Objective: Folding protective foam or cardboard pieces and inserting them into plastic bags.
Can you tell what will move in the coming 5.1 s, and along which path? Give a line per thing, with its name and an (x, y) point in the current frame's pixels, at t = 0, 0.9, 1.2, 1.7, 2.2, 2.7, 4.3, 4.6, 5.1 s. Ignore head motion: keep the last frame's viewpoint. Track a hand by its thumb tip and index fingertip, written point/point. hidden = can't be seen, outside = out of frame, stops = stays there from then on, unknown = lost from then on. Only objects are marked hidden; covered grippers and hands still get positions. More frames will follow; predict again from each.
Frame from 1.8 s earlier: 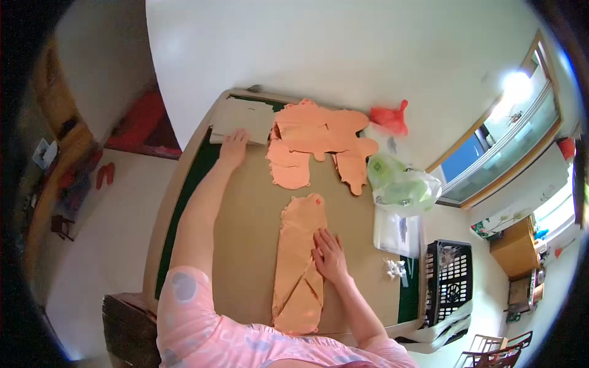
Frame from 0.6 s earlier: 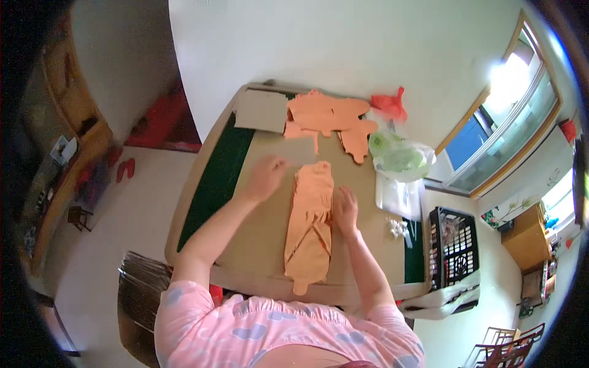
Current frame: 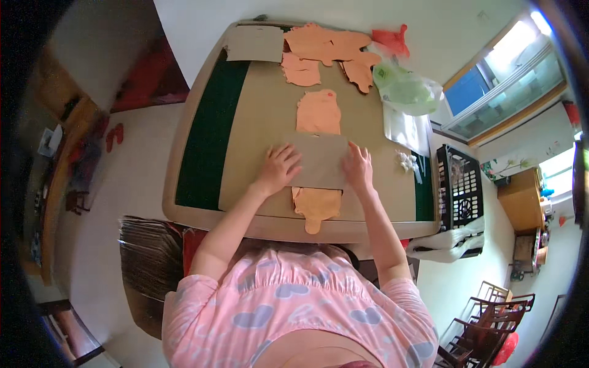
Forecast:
rose-gold foil balloon: (318, 162) (318, 162) (318, 162) (318, 162) (318, 162) (318, 163) (317, 182) stops
left hand: (298, 169)/(297, 156) (300, 178)/(301, 162) (301, 179)/(301, 163) (301, 178)/(301, 158) (303, 179)/(303, 164) (301, 180)/(302, 165) (314, 152)/(309, 133) (316, 163)/(308, 140) (315, 160)/(307, 139)
right hand: (344, 162)/(350, 142) (343, 168)/(341, 154) (344, 167)/(342, 155) (346, 170)/(344, 157) (343, 164)/(340, 152) (333, 127)/(339, 126) (323, 158)/(322, 145) (324, 159)/(322, 146) (340, 167)/(347, 163)

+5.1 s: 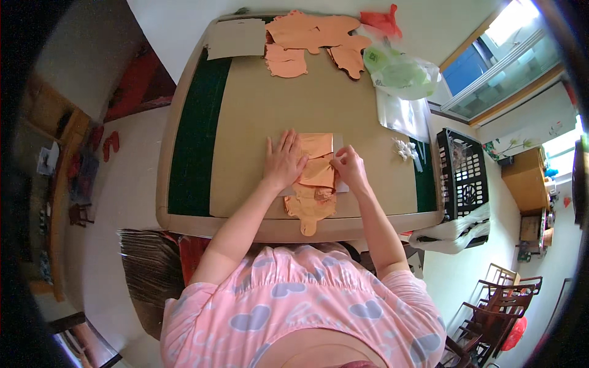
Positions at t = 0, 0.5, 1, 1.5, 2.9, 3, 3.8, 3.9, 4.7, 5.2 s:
left hand: (306, 156)/(295, 134) (303, 157)/(294, 134) (302, 160)/(297, 138) (303, 181)/(305, 157) (296, 173)/(307, 154) stops
right hand: (332, 161)/(340, 156) (339, 178)/(343, 175) (316, 160)/(312, 144) (333, 177)/(339, 181) (316, 182)/(317, 175) (316, 184)/(316, 176) (340, 173)/(342, 161) (338, 177)/(340, 161) (321, 178)/(330, 170) (324, 176)/(324, 170)

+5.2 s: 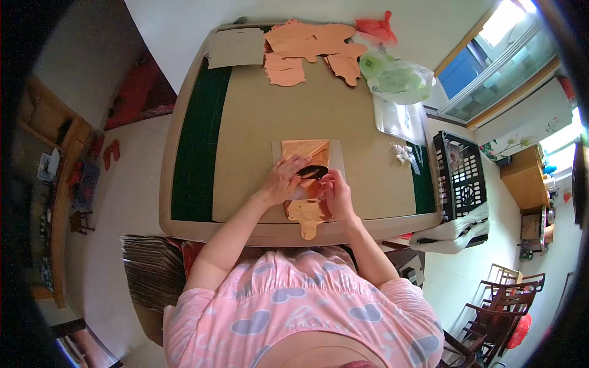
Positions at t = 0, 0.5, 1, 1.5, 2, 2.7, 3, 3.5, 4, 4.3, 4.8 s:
left hand: (298, 178)/(308, 159) (297, 178)/(308, 159) (298, 178)/(308, 159) (302, 192)/(313, 169) (298, 190)/(313, 171) (288, 159)/(287, 139) (312, 164)/(310, 144) (311, 166)/(309, 145) (278, 158)/(277, 143) (287, 153)/(282, 136) unknown
right hand: (325, 181)/(325, 175) (321, 184)/(329, 169) (325, 185)/(323, 179) (327, 209)/(321, 199) (334, 163)/(328, 150) (318, 163)/(316, 148) (318, 166)/(316, 150) (330, 207)/(325, 194) (319, 163)/(318, 147) stops

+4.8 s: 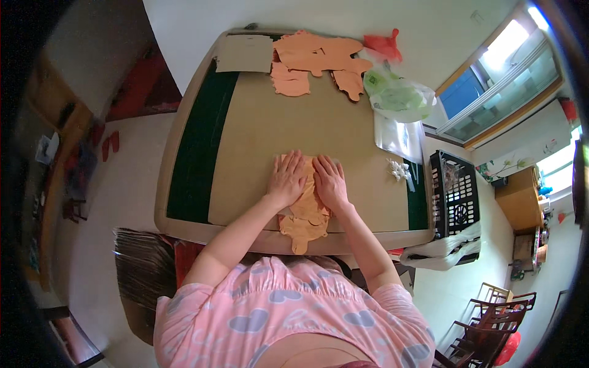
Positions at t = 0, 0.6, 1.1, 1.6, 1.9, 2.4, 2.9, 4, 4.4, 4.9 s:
grey cardboard backing card: (306, 185) (313, 164) (326, 180) (360, 223) (348, 218) (316, 204) (316, 205) (306, 197) stops
rose-gold foil balloon: (305, 198) (311, 176) (310, 168) (308, 171) (307, 170) (307, 156) (309, 154) (306, 151) (309, 150) (313, 145)
right hand: (318, 174)/(318, 160) (338, 138)/(342, 134) (350, 165)/(358, 159) (385, 200)/(383, 200) (374, 191)/(372, 189) (313, 197)/(311, 180) (312, 197)/(310, 181) (315, 196)/(317, 179) (315, 195)/(316, 178) (313, 191)/(316, 174)

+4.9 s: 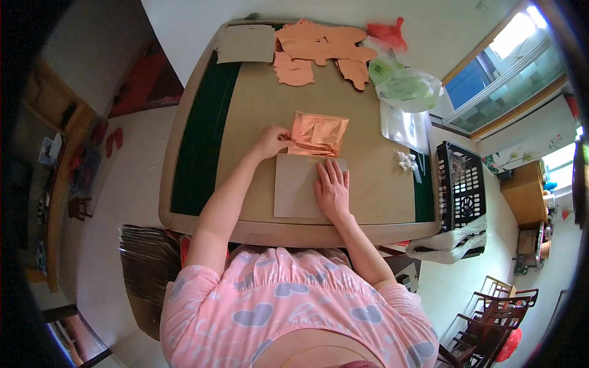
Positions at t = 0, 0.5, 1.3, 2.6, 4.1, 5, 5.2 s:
rose-gold foil balloon: (318, 135) (316, 171) (310, 177) (312, 178) hidden (312, 177) (311, 177)
left hand: (294, 145)/(290, 142) (288, 167)/(291, 164) (284, 166)/(284, 160) (314, 180)/(310, 155) unknown
right hand: (318, 182)/(321, 165) (317, 185)/(318, 171) (319, 168)/(317, 153) (344, 161)/(346, 159) (348, 165)/(349, 158) (324, 172)/(327, 157) (319, 179)/(326, 158)

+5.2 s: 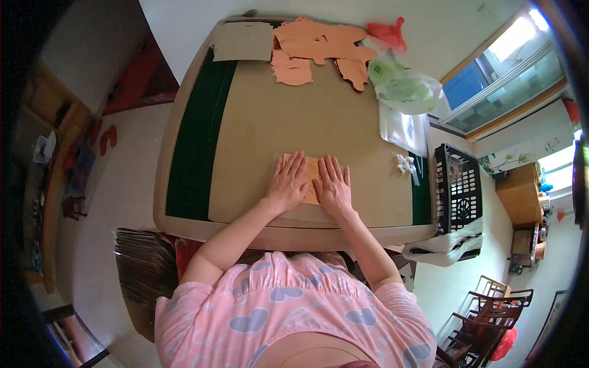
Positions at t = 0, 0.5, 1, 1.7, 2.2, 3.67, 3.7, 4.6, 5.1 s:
grey cardboard backing card: (306, 188) (306, 188) (306, 188) (306, 188) (307, 189) (389, 170) (393, 159) (319, 170) (319, 180)
left hand: (308, 185)/(305, 158) (295, 178)/(291, 152) (300, 176)/(295, 151) (298, 190)/(297, 161) (298, 189)/(298, 162) (300, 187)/(299, 160) (301, 188)/(301, 162) (291, 152)/(297, 138) (283, 163)/(293, 154)

